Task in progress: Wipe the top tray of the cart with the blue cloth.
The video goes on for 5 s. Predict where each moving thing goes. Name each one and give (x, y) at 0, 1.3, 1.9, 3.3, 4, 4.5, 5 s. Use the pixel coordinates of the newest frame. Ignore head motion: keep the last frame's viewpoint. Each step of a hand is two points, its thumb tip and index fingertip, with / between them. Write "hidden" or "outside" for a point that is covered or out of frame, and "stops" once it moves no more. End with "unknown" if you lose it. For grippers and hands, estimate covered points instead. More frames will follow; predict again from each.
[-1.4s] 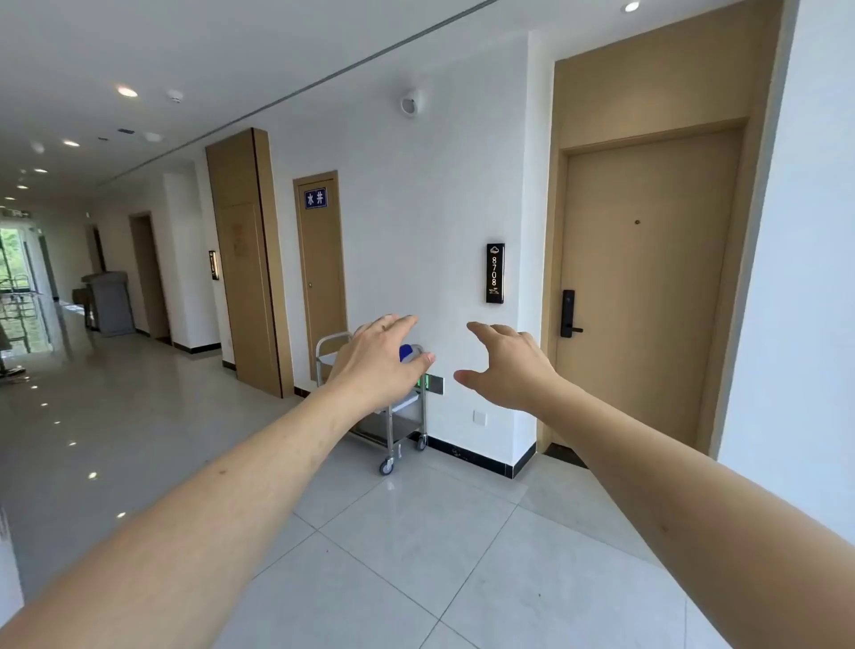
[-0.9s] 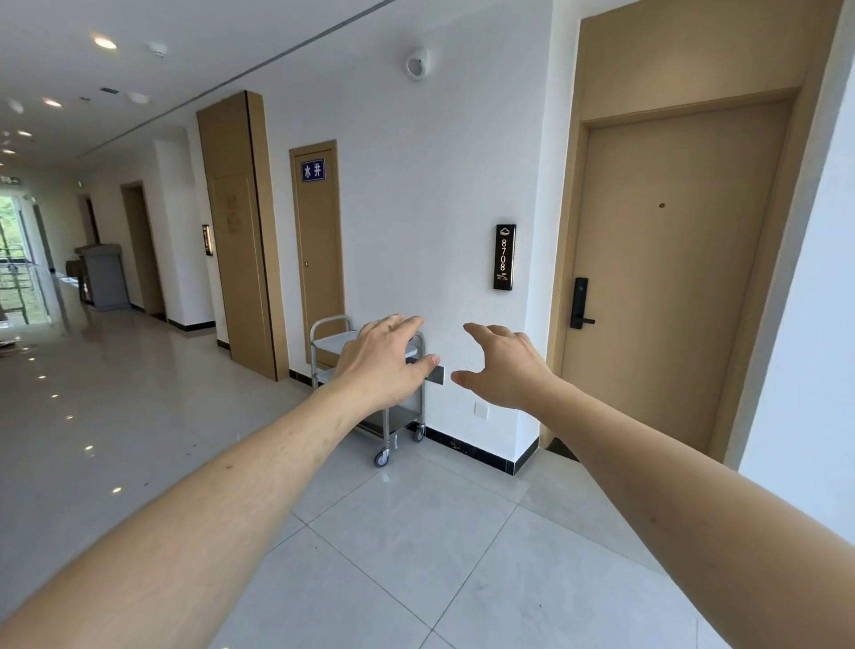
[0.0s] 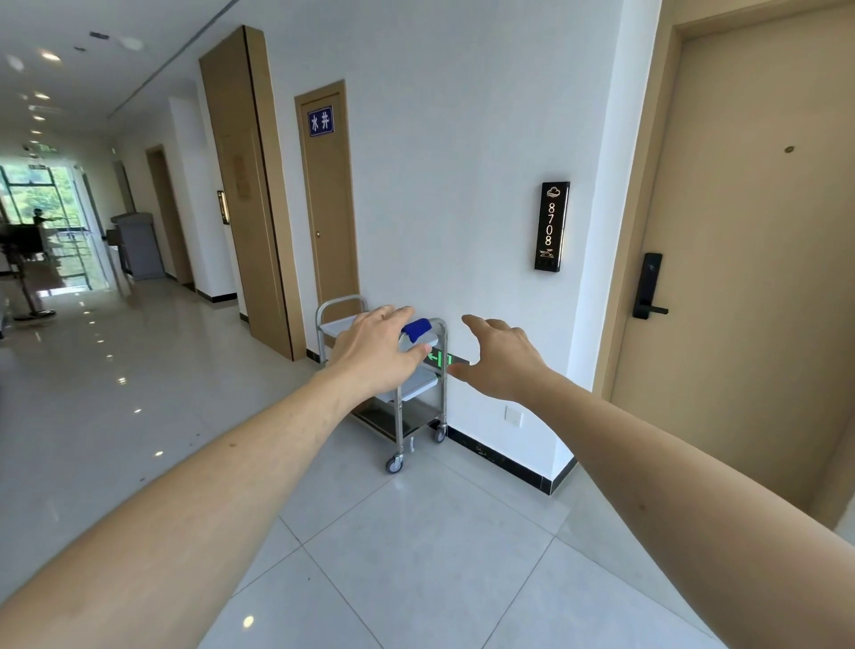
blue cloth: (417, 329) (417, 329) (417, 329) (415, 325) (418, 327) (395, 329) (401, 330)
left hand: (428, 339)/(409, 301) (383, 275)/(378, 262) (385, 289)/(381, 280) (398, 313)/(402, 310) (394, 310)/(401, 308) (383, 311)/(392, 309) (384, 319)/(392, 319)
right hand: (450, 361)/(465, 314) (395, 289)/(405, 273) (395, 298)/(403, 290) (404, 324)/(414, 318) (406, 327)/(411, 323) (386, 326)/(396, 320) (389, 329)/(398, 322)

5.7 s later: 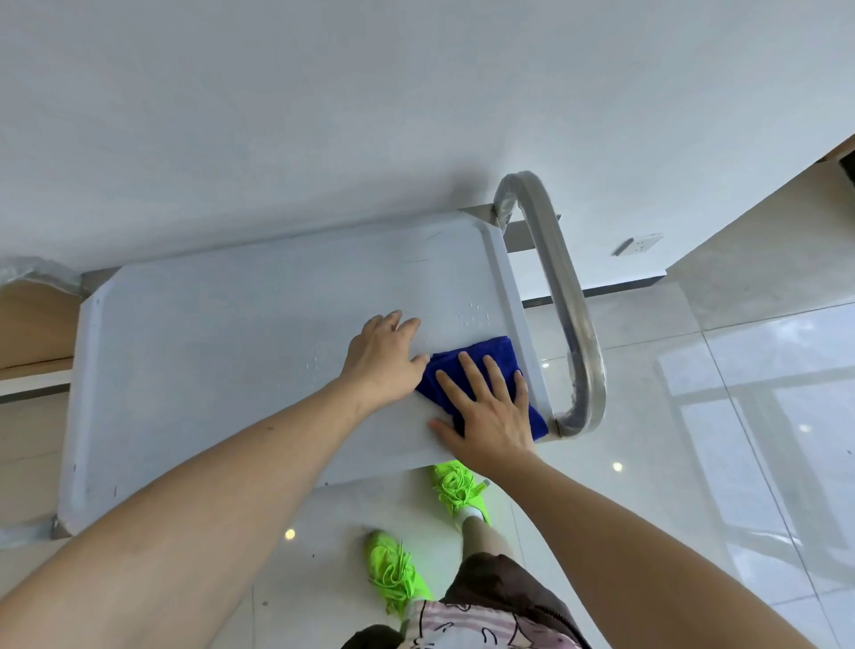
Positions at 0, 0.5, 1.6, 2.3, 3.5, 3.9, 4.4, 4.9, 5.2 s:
blue cloth: (482, 388) (478, 341) (463, 305) (414, 428) (368, 256) (379, 320) (357, 434) (320, 425) (309, 381)
left hand: (425, 350)/(414, 313) (396, 314)/(387, 279) (403, 323)/(389, 280) (375, 310)/(368, 282) (321, 340)/(310, 310) (317, 343)/(310, 308) (312, 351)/(309, 311) (230, 372)/(223, 329) (233, 376)/(227, 337)
right hand: (434, 413)/(442, 369) (435, 349)/(447, 311) (422, 306)/(436, 273) (370, 437)/(380, 397) (325, 256)/(341, 225) (335, 317)/(354, 283) (306, 432)/(338, 389) (265, 435)/(289, 388) (257, 383)/(279, 343)

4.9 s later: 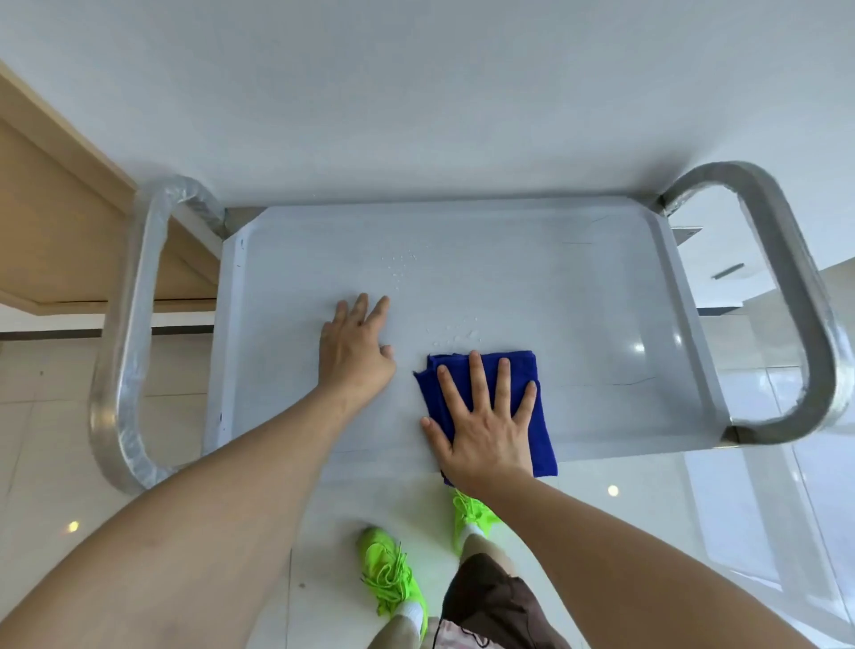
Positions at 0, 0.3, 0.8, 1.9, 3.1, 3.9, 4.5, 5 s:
blue cloth: (486, 412) (471, 363) (435, 253) (411, 432) (305, 280) (269, 339) (291, 453) (413, 449)
left hand: (384, 341)/(379, 294) (383, 346)/(377, 303) (379, 347)/(376, 301) (368, 352)/(375, 303) (257, 373)/(254, 350) (274, 477)/(237, 424) (238, 520)/(231, 485) (340, 446)/(311, 420)
right hand: (428, 415)/(448, 367) (417, 357)/(435, 317) (383, 250)/(403, 217) (349, 434)/(378, 382) (252, 278)/(267, 243) (208, 350)/(224, 303) (231, 470)/(243, 412) (365, 463)/(373, 405)

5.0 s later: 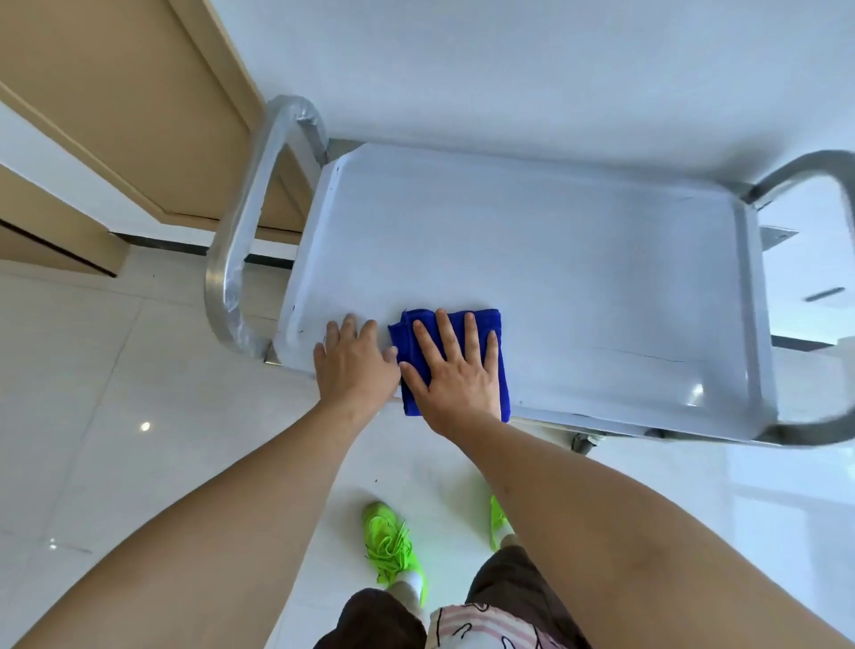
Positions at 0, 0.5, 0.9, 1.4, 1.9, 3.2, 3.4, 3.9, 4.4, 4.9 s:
blue cloth: (452, 363) (645, 377) (720, 367) (661, 312) (471, 310) (370, 220) (409, 214) (559, 232) (684, 257) (703, 302)
left hand: (390, 344)/(369, 320) (579, 328)/(561, 295) (654, 335)/(651, 296) (559, 319)/(556, 305) (383, 326)/(378, 313) (352, 294)/(335, 262) (382, 285)/(371, 254) (500, 274)/(508, 245) (614, 307)/(598, 251) (616, 301)/(599, 243)
right hand: (408, 361)/(424, 319) (608, 355)/(632, 319) (683, 336)/(715, 309) (623, 285)/(653, 261) (426, 295)/(451, 262) (333, 210)/(347, 180) (373, 200)/(390, 172) (527, 209)/(553, 184) (658, 229)/(693, 212) (676, 273)/(719, 261)

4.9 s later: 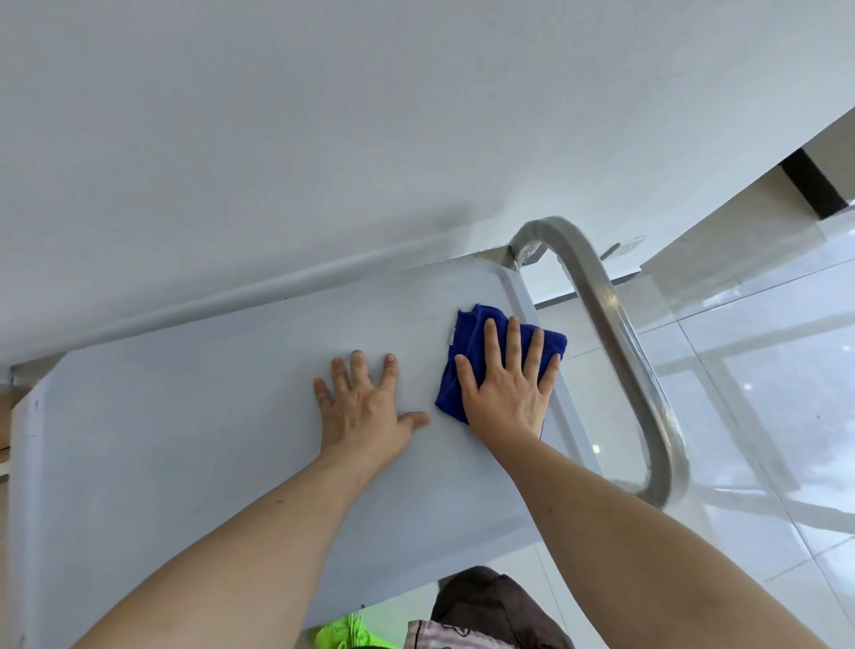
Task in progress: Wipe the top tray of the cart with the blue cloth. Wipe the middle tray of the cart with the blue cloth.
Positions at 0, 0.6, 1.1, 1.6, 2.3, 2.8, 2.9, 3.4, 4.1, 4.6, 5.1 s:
blue cloth: (500, 371) (494, 472) (477, 449) (362, 390) (337, 592) (455, 615) (481, 593) (502, 482) (483, 429) (459, 356) (452, 328)
left hand: (425, 407)/(386, 349) (426, 403)/(386, 348) (340, 574)/(316, 534) (284, 614)/(261, 602) outside/(241, 621) outside/(353, 625) (391, 631)/(381, 596) (451, 497)/(434, 473) (449, 463)/(440, 446) stops
right hand: (463, 356)/(496, 321) (446, 462)/(498, 420) (422, 435)/(471, 394) (302, 410)/(337, 350) (299, 609)/(310, 565) (433, 619)/(440, 587) (460, 593)/(467, 565) (479, 487)/(491, 463) (447, 442)/(453, 399) (432, 367)/(433, 341) (424, 339)/(426, 314)

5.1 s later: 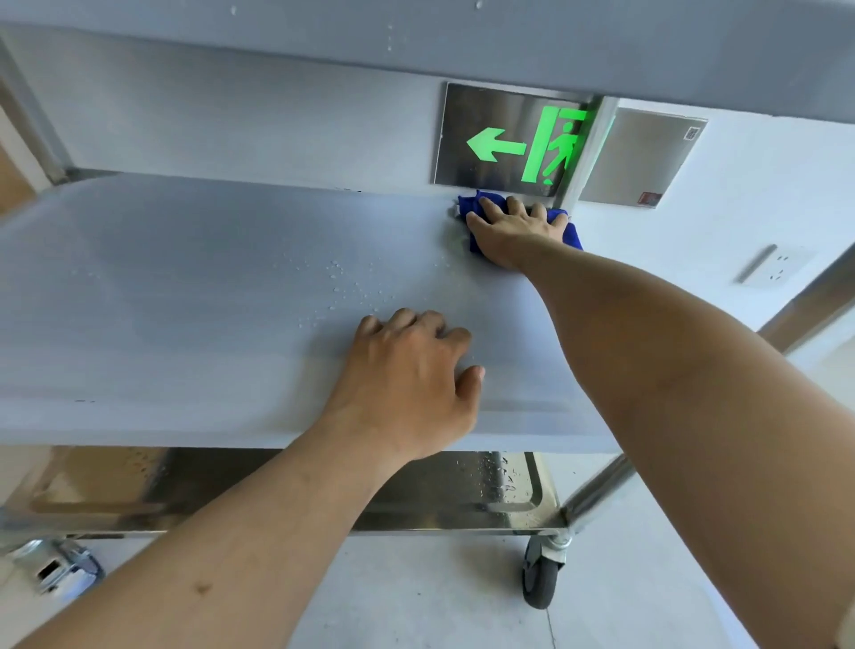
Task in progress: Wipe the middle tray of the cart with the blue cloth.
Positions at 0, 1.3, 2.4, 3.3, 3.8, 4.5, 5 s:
blue cloth: (518, 226) (489, 400) (420, 242) (382, 309) (359, 392) (290, 355) (293, 279)
left hand: (475, 364)/(459, 346) (379, 374)/(387, 383) (357, 362)/(345, 320) (277, 345)/(279, 354) (261, 313)/(276, 304) (123, 322)/(141, 308) (128, 321)/(143, 301)
right hand: (475, 215)/(484, 206) (422, 374)/(424, 347) (368, 230)/(386, 220) (320, 308)/(327, 276) (281, 379)/(302, 323) (199, 335)/(252, 293) (212, 262)/(257, 238)

